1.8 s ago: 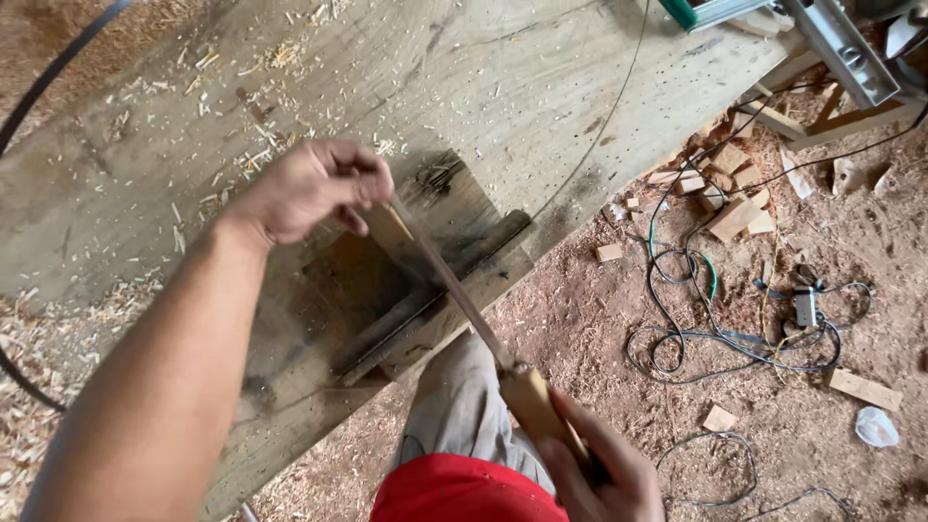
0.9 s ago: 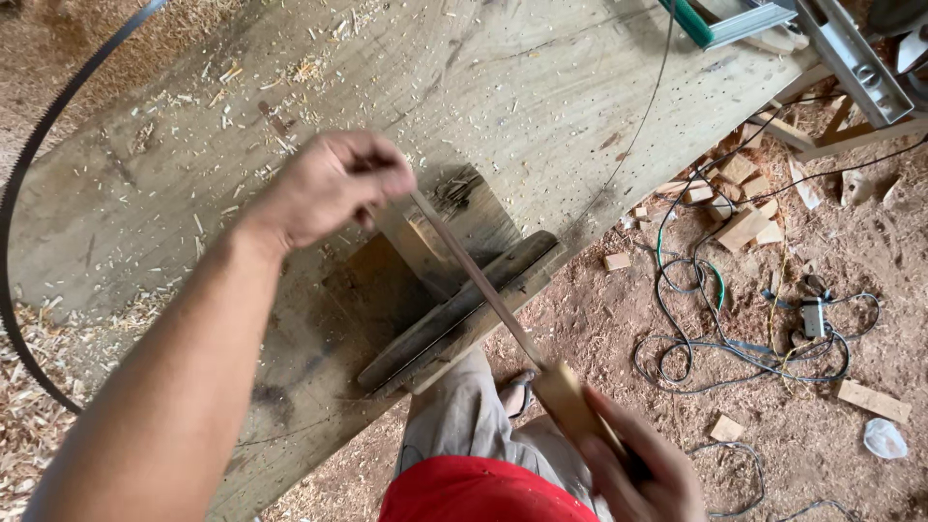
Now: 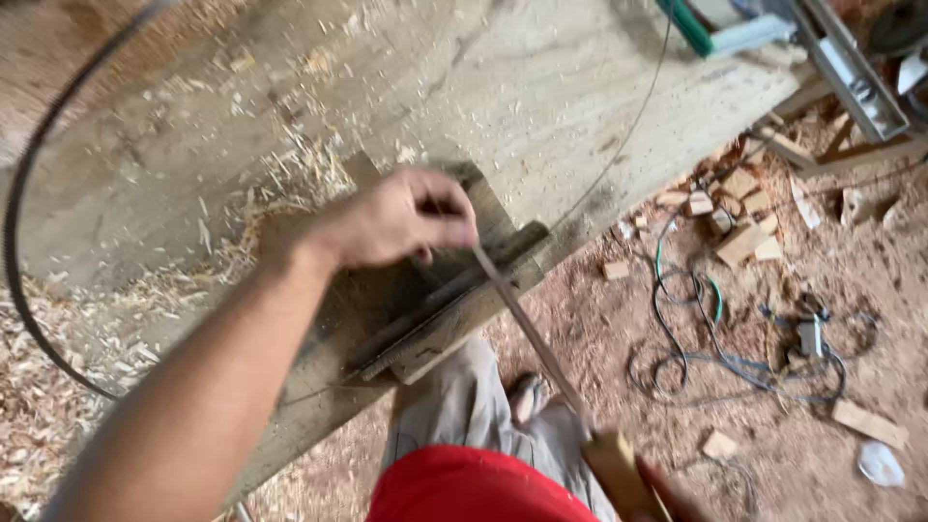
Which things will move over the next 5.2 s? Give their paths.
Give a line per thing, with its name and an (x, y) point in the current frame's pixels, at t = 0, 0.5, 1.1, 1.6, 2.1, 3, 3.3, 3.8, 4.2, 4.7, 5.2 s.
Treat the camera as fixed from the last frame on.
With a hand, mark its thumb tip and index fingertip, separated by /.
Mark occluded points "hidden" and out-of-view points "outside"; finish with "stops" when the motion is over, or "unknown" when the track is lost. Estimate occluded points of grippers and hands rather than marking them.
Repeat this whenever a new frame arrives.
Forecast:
metal file with wooden handle: (554, 373) (557, 377) (495, 286) (548, 371) (527, 339) (510, 308) (544, 327) (508, 295) (569, 378) (532, 311) (513, 293)
left hand: (469, 245)/(467, 245) (471, 249)/(467, 248) (407, 151)/(410, 153) (462, 248)/(461, 244) (432, 198)/(434, 200) (416, 176)/(420, 177) (436, 184)/(440, 184) (420, 161)/(421, 169) (482, 258)/(481, 252) (434, 163)/(436, 165) (426, 163)/(426, 165)
right hand: (616, 478)/(624, 428) (637, 501)/(644, 459) (567, 416)/(574, 370) (625, 495)/(631, 458) (595, 461)/(606, 408) (578, 422)/(583, 375) (621, 452)/(632, 404) (581, 418)/(588, 374) (651, 491)/(655, 452) (607, 444)/(613, 397) (586, 418)/(595, 375)

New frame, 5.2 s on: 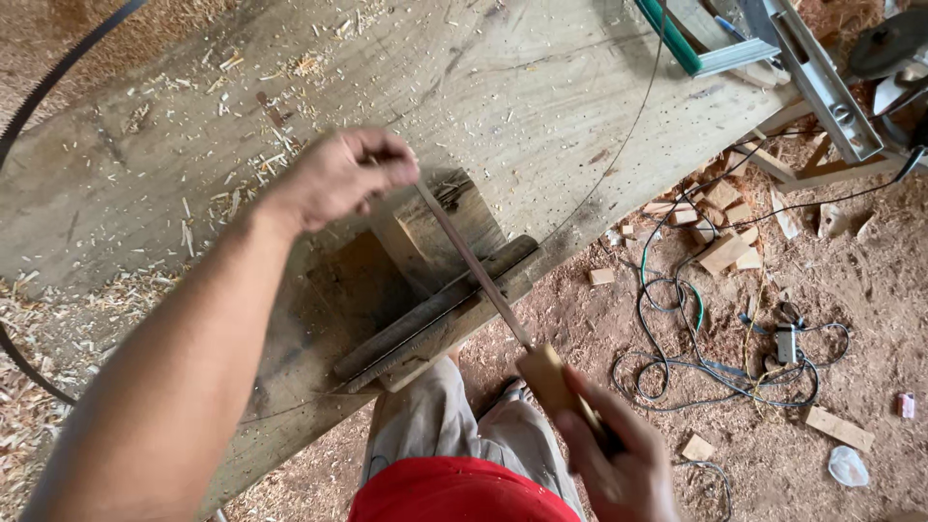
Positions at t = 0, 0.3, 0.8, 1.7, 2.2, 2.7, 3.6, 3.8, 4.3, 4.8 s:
metal file with wooden handle: (503, 307) (557, 374) (493, 294) (551, 355) (498, 290) (547, 358) (499, 276) (571, 350) (503, 261) (545, 342)
left hand: (419, 177)/(419, 178) (467, 237)/(464, 238) (407, 162)/(407, 163) (459, 211)/(455, 216) (420, 151)/(421, 157) (463, 224)/(463, 226) (415, 137)/(415, 144) (470, 197)/(466, 203) (412, 126)/(413, 131) (460, 205)/(457, 211)
right hand: (572, 432)/(582, 389) (631, 501)/(639, 456) (560, 422)/(566, 375) (624, 487)/(633, 444) (567, 417)/(572, 369) (612, 472)/(622, 431) (566, 407)/(570, 355) (645, 481)/(650, 437) (573, 384)/(580, 340) (610, 460)/(618, 420)

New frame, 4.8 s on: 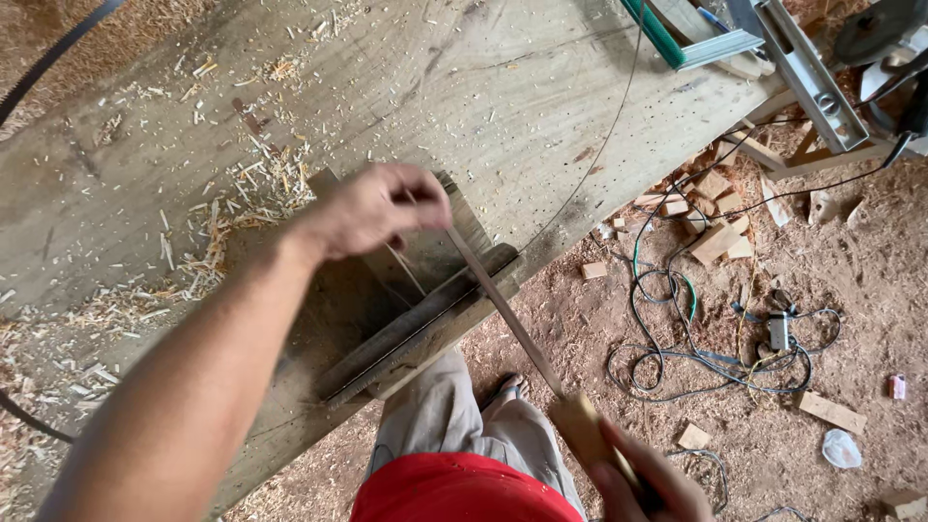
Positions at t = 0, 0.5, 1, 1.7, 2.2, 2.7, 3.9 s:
metal file with wooden handle: (534, 354) (571, 385) (527, 320) (537, 309) (512, 299) (563, 377) (564, 338)
left hand: (443, 220)/(440, 225) (483, 251)/(479, 250) (434, 163)/(430, 170) (425, 153)/(424, 160) (421, 164)/(422, 169) (482, 249)/(479, 247) (461, 190)/(457, 195)
right hand: (603, 467)/(611, 426) (644, 508)/(646, 463) (604, 455)/(612, 405) (613, 434)/(618, 389) (587, 422)/(592, 379) (634, 489)/(640, 448) (647, 459)/(650, 416)

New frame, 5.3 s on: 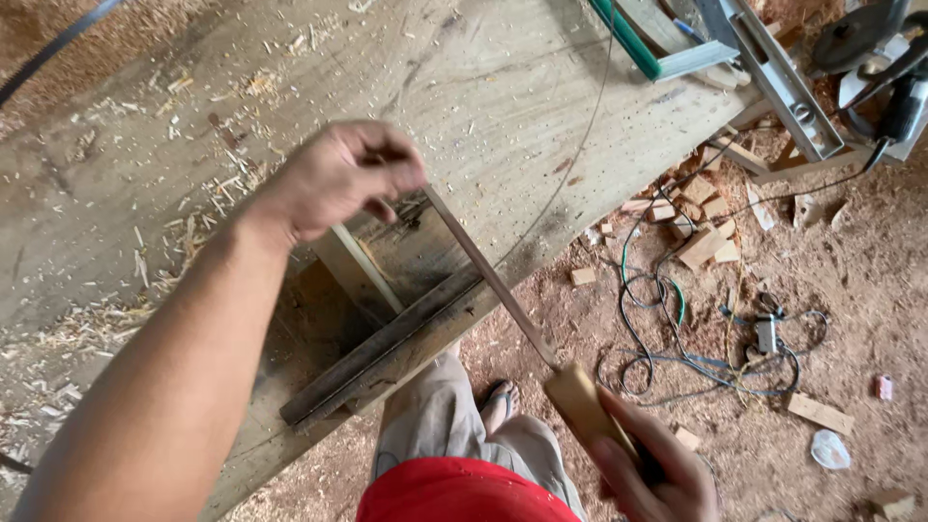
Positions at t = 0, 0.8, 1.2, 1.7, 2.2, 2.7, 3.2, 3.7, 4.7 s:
metal file with wooden handle: (525, 325) (591, 279) (631, 236) (535, 137) (535, 146) (535, 146) (535, 146) (535, 146) (538, 134)
band saw blade loop: (25, 73) (25, 73) (25, 73) (25, 73) (25, 73) outside outside outside outside
left hand: (417, 177)/(416, 183) (374, 116)/(390, 111) (214, 263)/(222, 244) (261, 472)/(232, 436) (268, 458)/(238, 425) (274, 442)/(260, 439) outside outside outside
right hand: (607, 458)/(615, 413) (642, 410)/(662, 361) (625, 320)/(656, 296) (564, 201)/(581, 170) (631, 134)/(612, 85) (662, 147)/(670, 138) (538, 238)/(551, 240) (531, 233)/(541, 240) (558, 197)/(585, 179)

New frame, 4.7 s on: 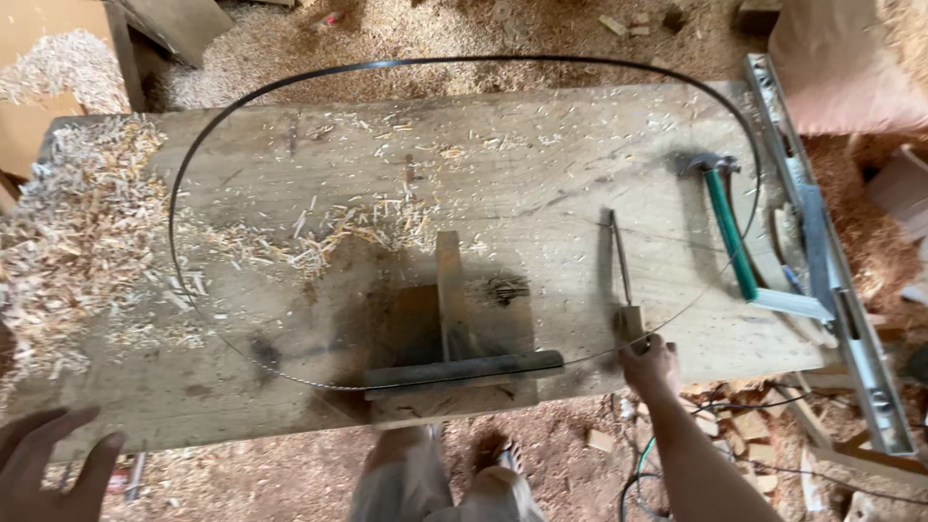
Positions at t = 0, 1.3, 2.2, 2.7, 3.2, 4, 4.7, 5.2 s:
metal file with wooden handle: (626, 287) (434, 503) (417, 489) (412, 386) (416, 471) (414, 478) (429, 513) (418, 413)
left hand: (125, 417)/(101, 400) (407, 351)/(414, 349) (405, 341)/(410, 339) (406, 247)/(411, 250) (408, 327)/(408, 327) (409, 332)/(407, 332) (415, 347)/(417, 344) (404, 271)/(406, 273)
right hand: (620, 344)/(648, 344) outside outside outside/(439, 489) outside outside outside outside

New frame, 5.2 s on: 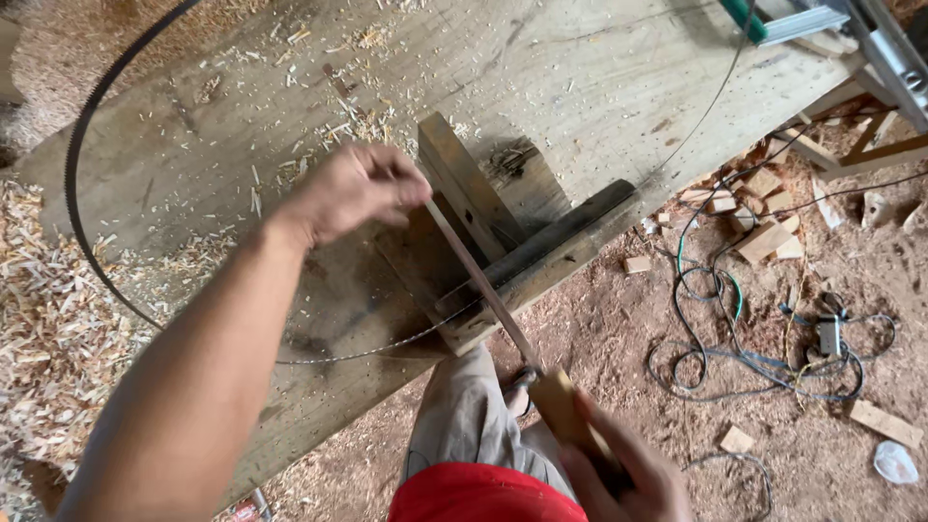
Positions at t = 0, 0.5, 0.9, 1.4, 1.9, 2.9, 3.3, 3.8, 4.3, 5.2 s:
metal file with wooden handle: (510, 326) (563, 403) (503, 294) (537, 361) (571, 404) (519, 323) (589, 405) (530, 296) (534, 331) (532, 297)
left hand: (419, 191)/(419, 193) (484, 273)/(478, 269) (412, 147)/(417, 151) (453, 223)/(452, 226) (486, 270)/(481, 268) (434, 177)/(439, 182) (504, 267)/(502, 263) (434, 133)/(439, 139) (449, 185)/(449, 192) (445, 145)/(448, 154)
right hand: (576, 454)/(591, 404) (613, 514)/(633, 461) (558, 429)/(577, 374) (584, 474)/(608, 421) (622, 517)/(644, 466) (568, 450)/(590, 400) (636, 506)/(657, 456) (579, 429)/(600, 374) (587, 455)/(606, 408) (582, 427)/(604, 376)

